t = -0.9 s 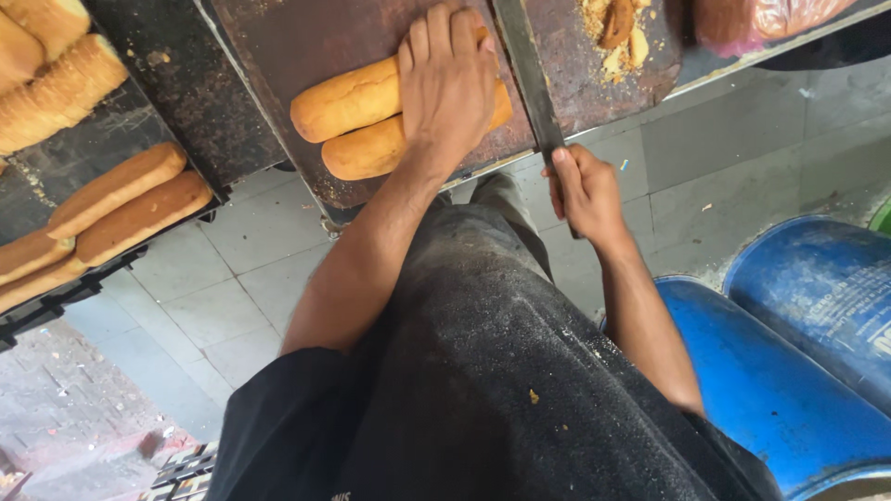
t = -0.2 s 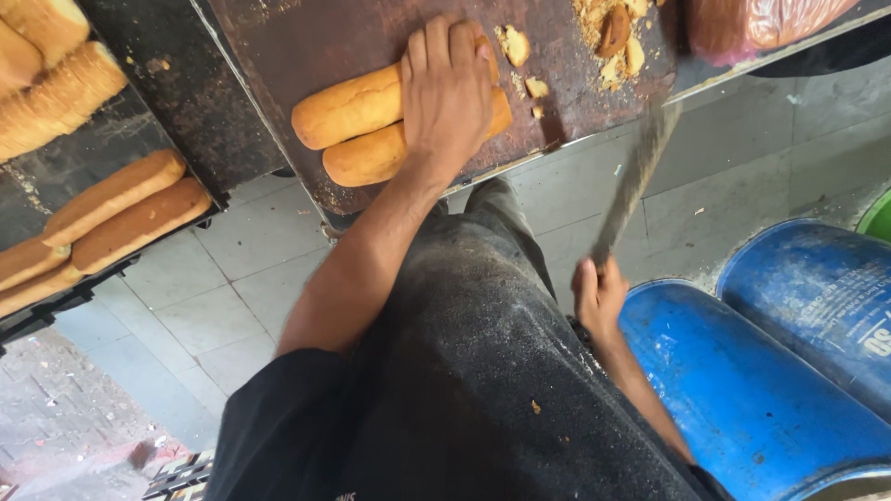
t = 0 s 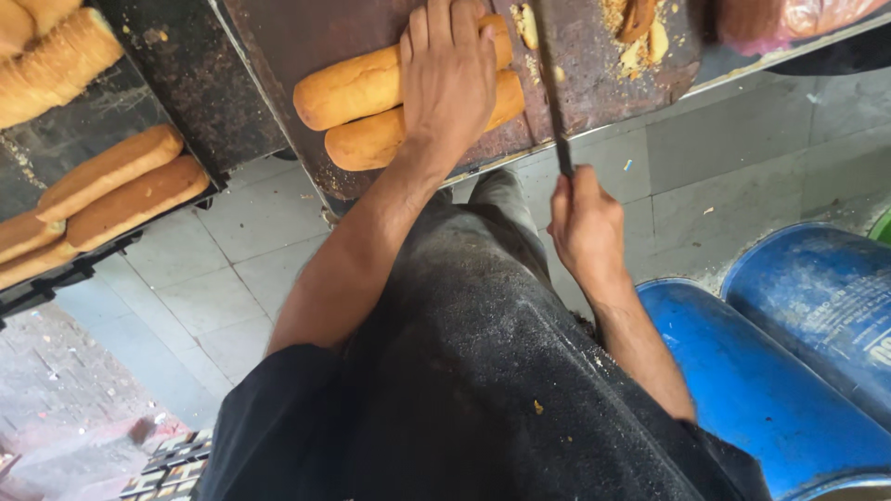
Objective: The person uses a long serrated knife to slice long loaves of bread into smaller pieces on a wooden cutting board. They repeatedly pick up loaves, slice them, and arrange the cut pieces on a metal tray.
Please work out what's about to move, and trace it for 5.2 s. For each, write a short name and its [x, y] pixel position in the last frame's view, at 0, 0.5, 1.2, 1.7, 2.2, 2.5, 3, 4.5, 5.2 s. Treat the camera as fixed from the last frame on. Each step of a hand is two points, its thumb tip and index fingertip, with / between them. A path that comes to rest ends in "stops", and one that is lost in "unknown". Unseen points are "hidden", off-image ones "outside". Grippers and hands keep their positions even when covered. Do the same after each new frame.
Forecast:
long serrated knife: [553, 92] [517, 83] [510, 55] [510, 69] [518, 92] [518, 89] [516, 81] [508, 77] [516, 132]
right hand: [561, 183]/[566, 191] [535, 171]/[545, 175] [522, 160]/[537, 156] [520, 170]/[535, 162] [524, 192]/[537, 184] [524, 184]/[538, 176] [525, 176]/[539, 169] [513, 170]/[530, 162] [519, 227]/[538, 220]

